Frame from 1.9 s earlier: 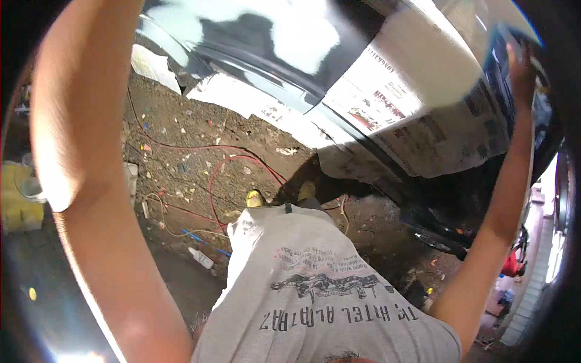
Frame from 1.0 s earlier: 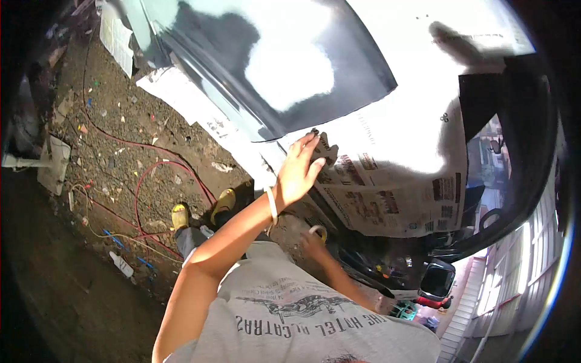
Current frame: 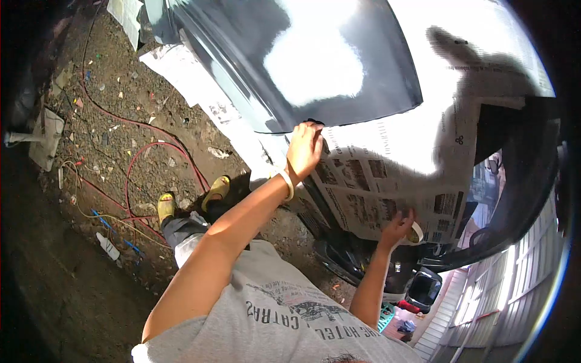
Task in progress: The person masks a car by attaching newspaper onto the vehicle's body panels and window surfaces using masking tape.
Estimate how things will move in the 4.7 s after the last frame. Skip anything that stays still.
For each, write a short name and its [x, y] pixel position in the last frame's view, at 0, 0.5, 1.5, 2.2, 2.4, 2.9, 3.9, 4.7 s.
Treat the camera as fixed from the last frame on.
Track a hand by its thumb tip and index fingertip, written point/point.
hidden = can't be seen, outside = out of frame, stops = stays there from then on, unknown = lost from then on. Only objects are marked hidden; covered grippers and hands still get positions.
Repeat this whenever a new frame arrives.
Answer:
roll of masking tape with yellow core: [413, 232] [400, 194] [346, 168] [484, 221] [521, 203] hidden hidden [387, 179]
left hand: [320, 139]/[320, 126] [293, 142]/[299, 129] [316, 133]/[316, 129] [464, 159]/[474, 134] [512, 156]/[528, 137] [516, 155]/[532, 148] [342, 139]/[337, 126] [351, 133]/[348, 128]
right hand: [400, 214]/[408, 208] [375, 195]/[368, 186] [349, 169]/[348, 157] [499, 214]/[500, 201] [518, 181]/[526, 181] [516, 167]/[524, 171] [240, 298]/[241, 295] [389, 152]/[384, 134]

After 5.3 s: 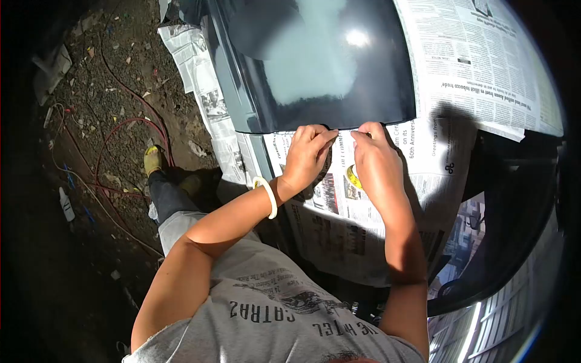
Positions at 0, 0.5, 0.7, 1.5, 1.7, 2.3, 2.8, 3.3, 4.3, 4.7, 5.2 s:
roll of masking tape with yellow core: [355, 177] hidden hidden hidden hidden hidden [327, 224] [319, 207] [317, 189] [334, 209] [337, 207]
left hand: [328, 144]/[334, 133] [334, 167]/[336, 138] [324, 158]/[325, 135] [296, 158]/[302, 136] [297, 160]/[302, 137] [342, 165]/[356, 137] [336, 173]/[353, 150] [316, 172]/[325, 168] [313, 177]/[319, 170] [316, 178]/[319, 169] [320, 179]/[327, 171]
right hand: [360, 148]/[357, 137] [360, 168]/[360, 146] [361, 168]/[358, 144] [358, 167]/[357, 144] [358, 167]/[357, 144] [360, 170]/[362, 148] [335, 213]/[334, 213] [306, 216]/[314, 203] [296, 183]/[311, 178] [316, 204]/[326, 200] [321, 203]/[326, 198]

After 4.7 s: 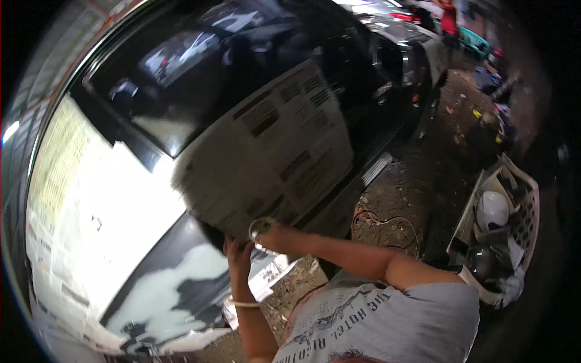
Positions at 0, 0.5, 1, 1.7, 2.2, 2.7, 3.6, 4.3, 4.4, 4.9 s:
roll of masking tape with yellow core: [262, 230] [259, 231] [265, 227] [272, 248] hidden hidden hidden [301, 271] [310, 273] [310, 263]
strip of masking tape: hidden hidden hidden [251, 227] [223, 238] [219, 234] [216, 230] hidden hidden hidden
left hand: [252, 245]/[248, 244] [253, 241]/[248, 237] [254, 237]/[249, 234] [250, 233]/[241, 228] [257, 229]/[231, 224] [261, 227]/[230, 228] [259, 231]/[230, 230] [291, 271]/[290, 270] [297, 269]/[294, 267] [300, 271]/[297, 269]
right hand: [263, 245]/[258, 241] [259, 246]/[257, 241] [264, 236]/[263, 230] [257, 226]/[257, 224] [225, 231]/[224, 227] [220, 228]/[221, 224] [209, 222]/[214, 214] [308, 278]/[304, 267] [314, 282]/[310, 273] [307, 271]/[306, 263]

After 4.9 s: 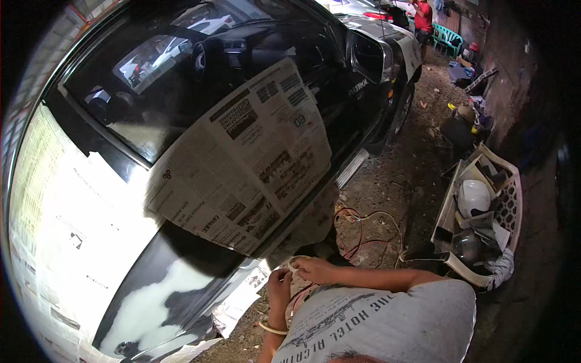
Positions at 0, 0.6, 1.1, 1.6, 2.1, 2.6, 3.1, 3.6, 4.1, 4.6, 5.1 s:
roll of masking tape with yellow core: [299, 265] [297, 260] [300, 258] [293, 260] [294, 249] [304, 223] [300, 246] [257, 242] [248, 248] stops
strip of masking tape: hidden hidden hidden [281, 266] [274, 260] [280, 253] [263, 232] [233, 257] [225, 266] [227, 262] [225, 262]
left hand: [289, 274]/[286, 272] [287, 273]/[285, 272] [290, 264]/[283, 263] [268, 268]/[276, 268] [248, 263]/[255, 258] [264, 266]/[260, 255] [262, 269]/[259, 263] [248, 250]/[235, 258] [246, 245]/[231, 252] [249, 253]/[232, 258] [250, 247]/[232, 247]
right hand: [297, 273]/[295, 265] [296, 276]/[293, 268] [300, 271]/[295, 262] [293, 268]/[286, 260] [284, 263]/[280, 252] [288, 247]/[289, 246] [293, 233]/[277, 222] [240, 243]/[239, 238] [230, 249]/[229, 246] [230, 249]/[227, 246] [229, 249]/[224, 247]

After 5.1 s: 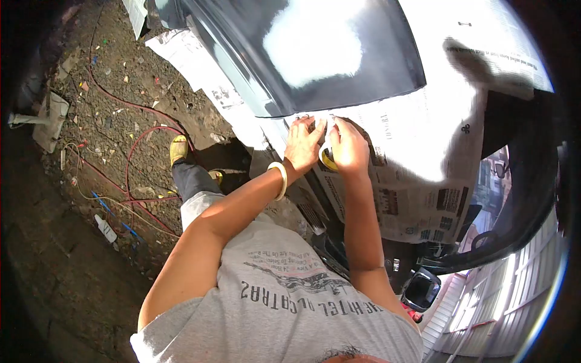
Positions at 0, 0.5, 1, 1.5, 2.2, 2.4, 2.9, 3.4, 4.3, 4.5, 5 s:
roll of masking tape with yellow core: [329, 158] [330, 164] [325, 164] [308, 153] [303, 150] [302, 156] [300, 170] [298, 183] [306, 157] [304, 156] [302, 154]
left hand: [313, 142]/[324, 121] [310, 143]/[319, 120] [300, 136]/[297, 117] [296, 121]/[295, 112] [296, 117]/[295, 114] [296, 116]/[296, 113] [294, 124]/[294, 116] [287, 133]/[294, 123] [292, 149]/[292, 141] [289, 144]/[291, 138] [289, 140]/[291, 135]
right hand: [335, 128]/[337, 118] [338, 136]/[337, 116] [334, 139]/[333, 120] [311, 128]/[312, 115] [304, 127]/[301, 114] [308, 137]/[303, 115] [305, 141]/[307, 122] [297, 187]/[298, 180] [292, 160]/[296, 154] [288, 159]/[294, 154] [287, 155]/[295, 148]

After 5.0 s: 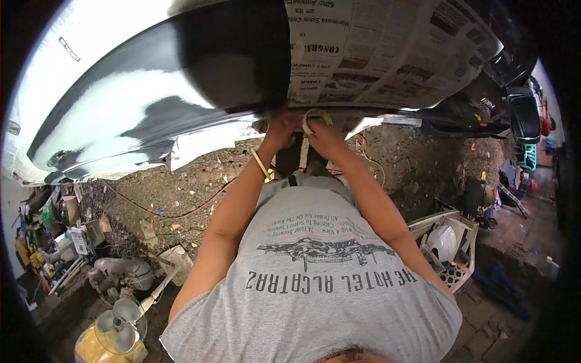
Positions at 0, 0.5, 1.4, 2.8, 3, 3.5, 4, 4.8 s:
roll of masking tape with yellow core: [317, 122] [329, 134] [345, 152] [337, 97] [337, 96] [337, 95] hidden hidden
strip of masking tape: hidden [310, 121] hidden [284, 110] [285, 108] hidden hidden hidden
left hand: [301, 123]/[299, 116] [302, 124]/[299, 117] [292, 110]/[292, 109] [285, 106]/[288, 107] [287, 106]/[289, 106] [284, 102]/[289, 107] [290, 107]/[296, 115] [295, 106]/[283, 103]
right hand: [310, 135]/[309, 124] [318, 129]/[319, 118] [341, 154]/[345, 150] [312, 110]/[290, 99] [312, 110]/[290, 97] [311, 110]/[291, 96] [313, 109]/[291, 95] [395, 149]/[391, 139]

